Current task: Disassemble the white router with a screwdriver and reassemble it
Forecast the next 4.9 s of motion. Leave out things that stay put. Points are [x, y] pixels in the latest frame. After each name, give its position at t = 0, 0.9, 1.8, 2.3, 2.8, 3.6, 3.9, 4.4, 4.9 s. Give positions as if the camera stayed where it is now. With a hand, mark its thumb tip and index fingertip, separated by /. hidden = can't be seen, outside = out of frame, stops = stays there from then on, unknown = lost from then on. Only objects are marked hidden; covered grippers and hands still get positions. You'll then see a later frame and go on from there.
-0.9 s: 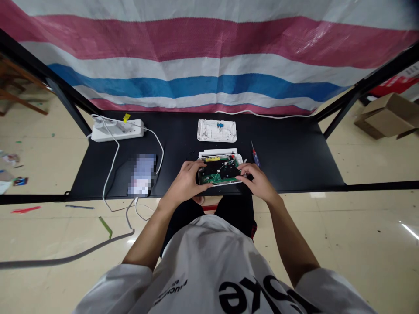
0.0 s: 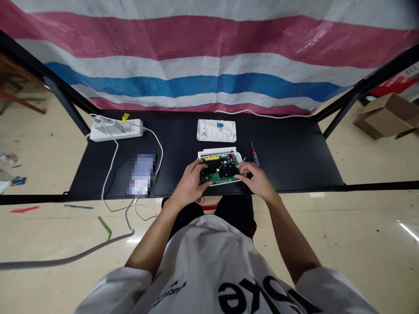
green circuit board: [219, 170] [219, 171] [217, 170] [218, 169] [219, 167] [219, 166] [220, 166] [227, 160] [227, 160]
left hand: [210, 182]/[208, 167] [204, 174]/[206, 161] [205, 172]/[208, 165] [205, 171]/[209, 164] [204, 170]/[209, 157] [212, 176]/[215, 154] [211, 176]/[214, 154] [210, 177]/[213, 155] [214, 170]/[216, 157]
right hand: [236, 175]/[241, 175] [237, 175]/[240, 175] [238, 175]/[243, 176] [235, 175]/[240, 175] [232, 172]/[234, 169] [232, 175]/[226, 152] [230, 174]/[223, 152] [251, 164]/[249, 159] [249, 166]/[249, 163]

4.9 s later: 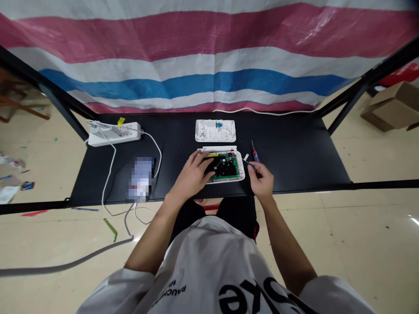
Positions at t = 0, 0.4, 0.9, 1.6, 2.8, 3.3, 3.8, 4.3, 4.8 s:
white router cover: [215, 131] [215, 131] [218, 131] [217, 133] [205, 171] [208, 171] stops
blue fiber cable connector: [249, 164] [248, 166] [248, 166] [256, 168] [224, 159] [215, 159] [216, 158] stops
left hand: [213, 172]/[215, 159] [224, 175]/[229, 167] [212, 129]/[216, 123] [216, 129]/[217, 125] [208, 162]/[210, 158] [210, 162]/[211, 158] [213, 161]/[215, 157] stops
right hand: [250, 167]/[249, 163] [253, 167]/[253, 164] [247, 169]/[248, 164] [254, 170]/[257, 167] [224, 161]/[221, 159] [217, 160]/[214, 159] [218, 158]/[214, 160] [219, 160]/[215, 159] [221, 159]/[218, 160]

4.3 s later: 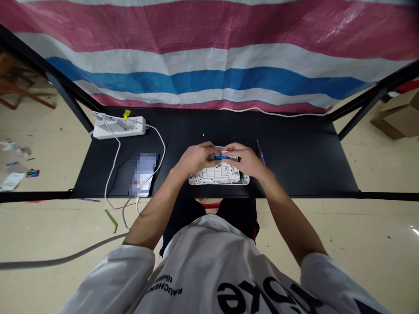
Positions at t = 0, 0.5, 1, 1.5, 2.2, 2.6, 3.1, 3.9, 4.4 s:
white router cover: [215, 171] [215, 171] [218, 170] [223, 160] [214, 159] [215, 169] [215, 170] [224, 166] [227, 150]
blue fiber cable connector: [223, 158] [224, 158] [226, 156] [229, 151] hidden hidden hidden hidden hidden
left hand: [218, 161]/[220, 157] [219, 161]/[221, 157] [220, 159]/[224, 154] [223, 150]/[230, 148] [227, 162]/[236, 163] [216, 188]/[226, 185] [196, 176]/[186, 160] [204, 166]/[202, 150] [211, 135]/[213, 130]
right hand: [224, 160]/[220, 159] [227, 159]/[223, 159] [229, 159]/[226, 153] [245, 155]/[240, 149] [247, 163]/[242, 150] [237, 182]/[239, 159] [240, 173]/[239, 163] [238, 182]/[246, 164] [247, 167]/[248, 157]

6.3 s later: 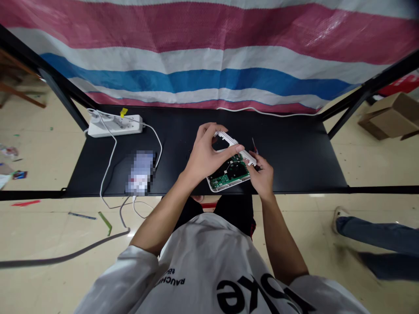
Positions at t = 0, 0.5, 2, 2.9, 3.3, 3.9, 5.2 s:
white router cover: [234, 147] [232, 152] [227, 172] stops
left hand: [243, 149]/[229, 133] [235, 163]/[221, 145] [213, 190]/[211, 161] [235, 187]/[226, 157] [234, 185]/[226, 157] [235, 184]/[231, 158] [236, 186]/[240, 159]
right hand: [246, 162]/[249, 152] [255, 166]/[254, 153] [247, 174]/[249, 163] [232, 160]/[235, 148] [232, 161]/[235, 148] [228, 178]/[236, 151] [243, 155]/[244, 150]

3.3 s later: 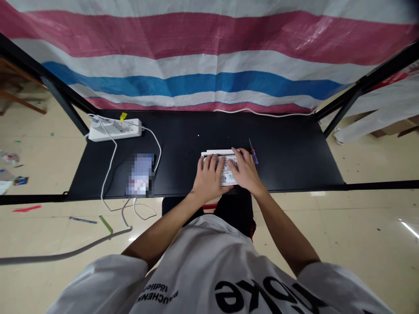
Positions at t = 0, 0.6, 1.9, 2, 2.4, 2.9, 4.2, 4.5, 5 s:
left hand: [232, 186]/[224, 158] [233, 185]/[229, 159] [234, 186]/[237, 160] [237, 186]/[240, 159] [238, 182]/[238, 156] [239, 184]/[238, 158] [190, 150]/[194, 146] [188, 152]/[189, 152] [191, 150]/[195, 149]
right hand: [230, 162]/[232, 149] [226, 179]/[233, 152] [240, 156]/[242, 151] [240, 156]/[242, 151] [241, 170]/[239, 167] [243, 171]/[243, 174] [254, 159]/[257, 156] [254, 158]/[256, 159] [255, 158]/[256, 159]

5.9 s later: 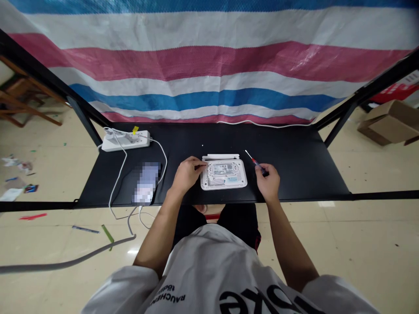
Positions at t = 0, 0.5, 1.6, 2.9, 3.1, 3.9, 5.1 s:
red and blue screwdriver: [255, 162] [241, 155] [201, 158] [216, 180] [218, 180] [229, 194] [224, 185]
left hand: [205, 166]/[208, 165] [202, 173]/[203, 166] [201, 174]/[203, 170] [212, 186]/[219, 188] [217, 189]/[219, 188] [222, 199]/[218, 211] [217, 186]/[217, 185]
right hand: [258, 167]/[258, 167] [240, 159]/[244, 147] [210, 160]/[205, 149] [222, 187]/[216, 183] [222, 186]/[220, 186] [232, 200]/[227, 198] [225, 187]/[225, 186]

